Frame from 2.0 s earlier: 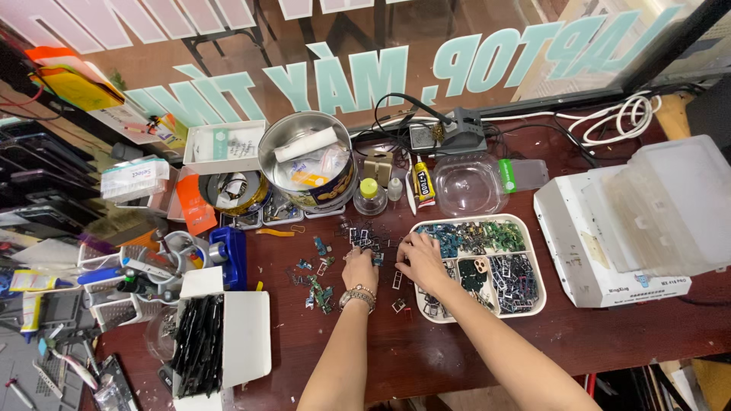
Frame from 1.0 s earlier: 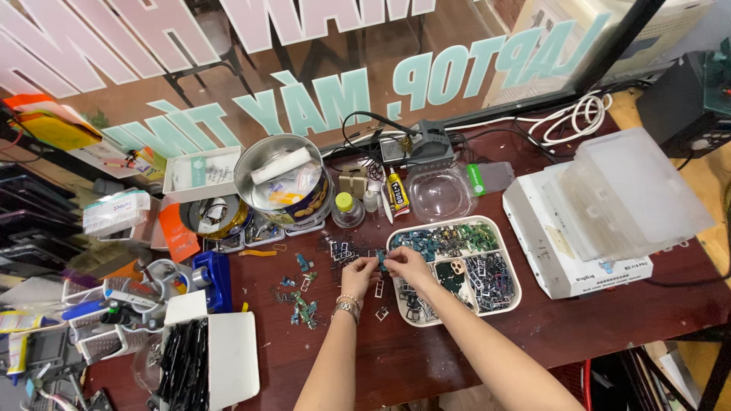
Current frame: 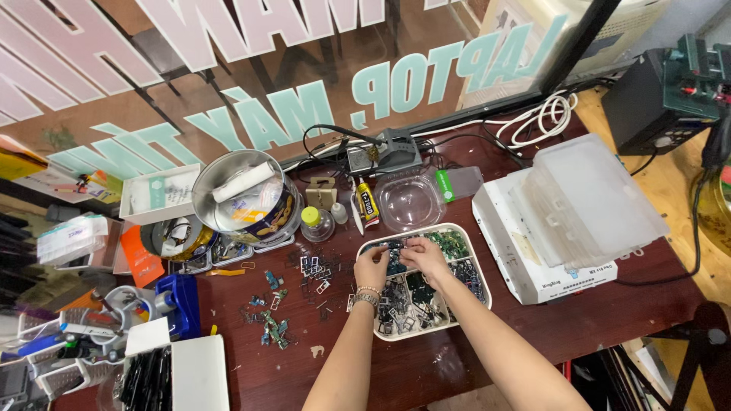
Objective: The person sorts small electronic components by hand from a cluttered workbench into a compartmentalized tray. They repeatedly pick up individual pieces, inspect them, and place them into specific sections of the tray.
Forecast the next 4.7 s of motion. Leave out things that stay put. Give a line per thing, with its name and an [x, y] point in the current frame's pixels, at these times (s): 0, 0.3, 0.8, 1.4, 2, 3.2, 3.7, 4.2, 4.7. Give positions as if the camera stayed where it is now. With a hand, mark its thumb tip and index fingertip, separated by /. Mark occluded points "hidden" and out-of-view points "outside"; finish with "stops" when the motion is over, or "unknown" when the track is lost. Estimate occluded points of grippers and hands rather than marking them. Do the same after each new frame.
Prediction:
long silver SIM tray: [351, 303] [351, 303] [351, 303] [351, 303] hidden [369, 271] [412, 264] [441, 266] [469, 268]
left hand: [387, 252]/[386, 248] [416, 252]/[415, 252] [436, 279]/[439, 268] [348, 298]/[345, 297] [344, 302]/[341, 301] [370, 273]/[369, 270] [411, 267]/[408, 265] [439, 272]/[436, 270] [443, 264]/[445, 261]
right hand: [405, 251]/[406, 244] [426, 248]/[424, 247] [457, 271]/[459, 259] [371, 289]/[370, 282] [352, 283]/[350, 280] [375, 271]/[373, 265] [417, 271]/[414, 266] [445, 273]/[444, 270] [470, 268]/[469, 263]

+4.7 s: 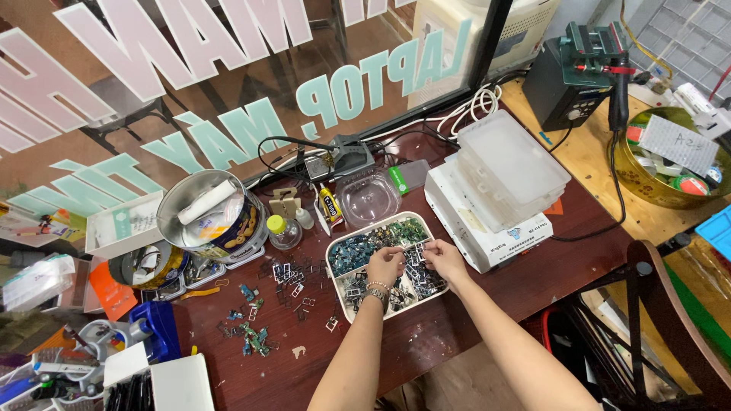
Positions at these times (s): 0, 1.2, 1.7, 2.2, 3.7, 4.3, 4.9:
bunch of dark SIM trays: hidden [282, 281] [282, 281] [287, 288] [297, 292] [341, 273] [405, 260]
left hand: [399, 254]/[401, 251] [281, 289]/[278, 290] [273, 280]/[265, 287] [274, 291]/[272, 296] [286, 297]/[282, 294] [333, 283]/[331, 282] [386, 264]/[385, 263]
right hand: [424, 253]/[423, 250] [306, 277]/[306, 271] [279, 277]/[290, 265] [287, 283]/[294, 277] [295, 290]/[295, 291] [338, 275]/[335, 267] [411, 266]/[412, 257]

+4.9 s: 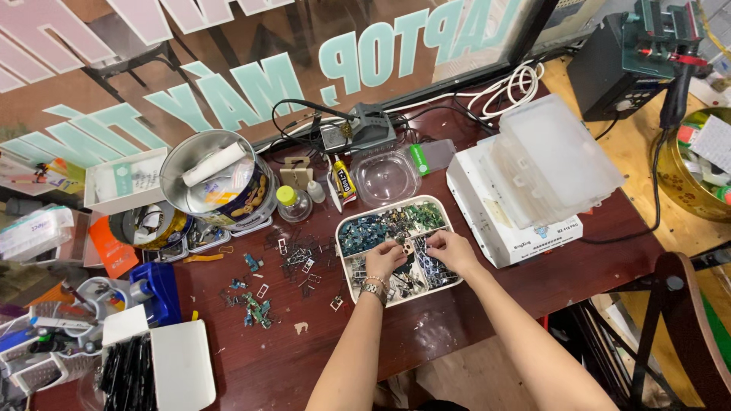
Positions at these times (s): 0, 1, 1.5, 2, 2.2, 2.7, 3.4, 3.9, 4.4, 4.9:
left hand: [401, 247]/[400, 245] [410, 233]/[407, 227] [371, 234]/[375, 231] [291, 273]/[293, 271] [263, 285]/[263, 285] [252, 283]/[245, 280] [274, 268]/[265, 263] [334, 255]/[328, 252] [395, 262]/[394, 258] [423, 261]/[425, 257]
right hand: [427, 253]/[429, 243] [431, 221]/[428, 215] [380, 225]/[378, 223] [312, 262]/[311, 256] [297, 270]/[296, 260] [286, 272]/[284, 259] [297, 265]/[298, 264] [342, 256]/[342, 256] [410, 279]/[411, 276] [436, 258]/[435, 245]

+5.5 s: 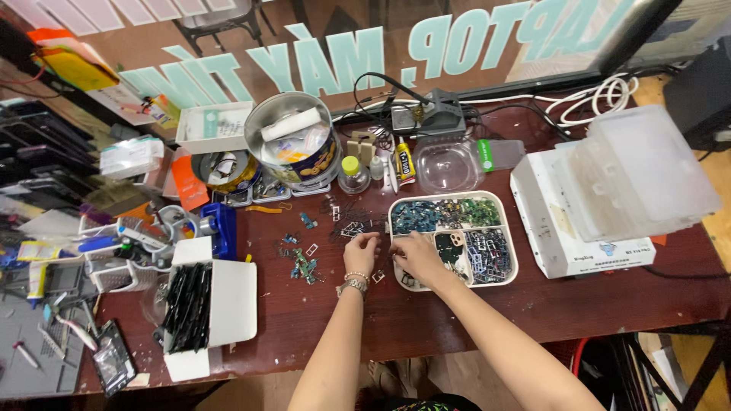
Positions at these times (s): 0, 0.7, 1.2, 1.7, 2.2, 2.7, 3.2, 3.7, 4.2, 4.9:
short square SIM tray: [378, 275] [378, 275] [378, 275] [378, 275] [378, 275] [378, 275] [369, 268] [401, 239] [429, 240] hidden
left hand: [374, 238]/[378, 235] [348, 263]/[351, 260] [373, 247]/[375, 247] [433, 260]/[432, 259] [383, 242]/[382, 243] [363, 263]/[360, 259] [369, 270]/[364, 266] [399, 242]/[400, 240] [423, 240]/[422, 237] [400, 244]/[401, 243]
right hand: [396, 260]/[395, 253] [372, 273]/[370, 266] [381, 236]/[376, 235] [441, 255]/[441, 253] [422, 250]/[422, 242] [380, 272]/[374, 256] [378, 250]/[377, 242] [413, 236]/[408, 236] [438, 244]/[434, 236] [435, 253]/[435, 245]

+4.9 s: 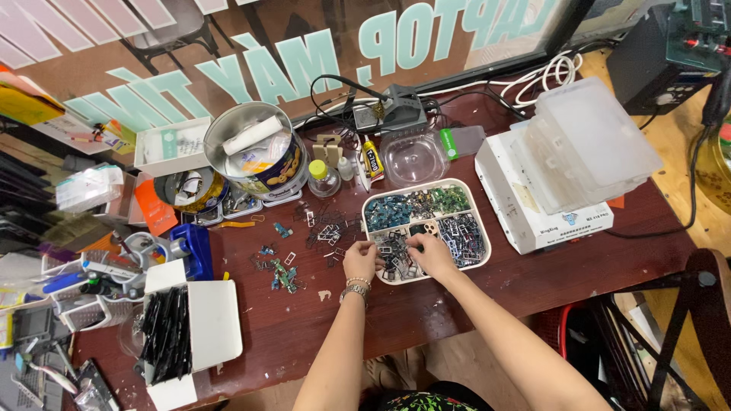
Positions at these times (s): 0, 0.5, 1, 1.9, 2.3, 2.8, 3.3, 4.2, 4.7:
left hand: [375, 245]/[376, 244] [321, 256]/[319, 252] [316, 259]/[315, 255] [324, 260]/[322, 257] [330, 246]/[329, 243] [387, 245]/[385, 240] [414, 244]/[419, 243] [347, 257]/[349, 255] [270, 280]/[269, 280]
right hand: [410, 249]/[408, 242] [362, 240]/[361, 233] [337, 260]/[338, 248] [342, 251]/[341, 246] [340, 237]/[336, 234] [393, 238]/[394, 242] [440, 237]/[428, 238] [366, 245]/[368, 234] [303, 262]/[302, 256]

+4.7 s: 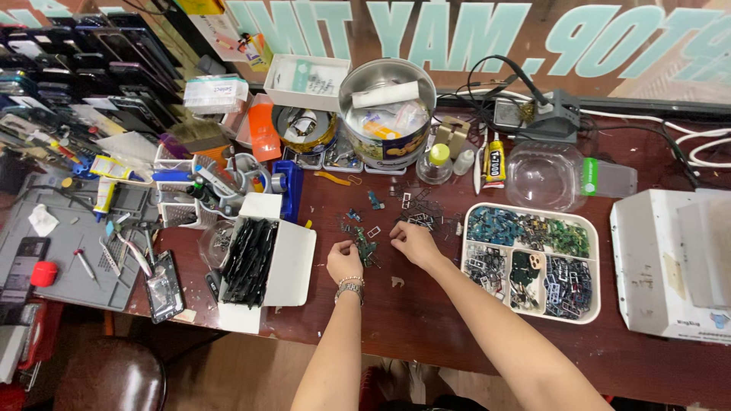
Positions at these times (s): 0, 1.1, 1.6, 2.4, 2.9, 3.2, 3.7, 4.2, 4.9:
pale gold SIM tray: [373, 232] hidden [373, 231] [406, 217] hidden hidden hidden hidden hidden
bunch of green circuit boards: [365, 247] [368, 237] [363, 239] [374, 235] [417, 229] [464, 232] [568, 235] hidden hidden
left hand: [354, 245]/[351, 245] [356, 237]/[350, 229] [358, 234]/[356, 237] [373, 231]/[375, 228] [414, 231]/[416, 227] [463, 240]/[460, 232] [540, 251]/[538, 239] [533, 234]/[531, 235] [463, 241]/[465, 242]
right hand: [394, 242]/[395, 236] [376, 224]/[377, 220] [378, 228]/[376, 217] [409, 223]/[410, 219] [426, 232]/[425, 231] [471, 239]/[470, 238] [575, 236]/[577, 235] [546, 245]/[546, 236] [496, 273]/[490, 260]

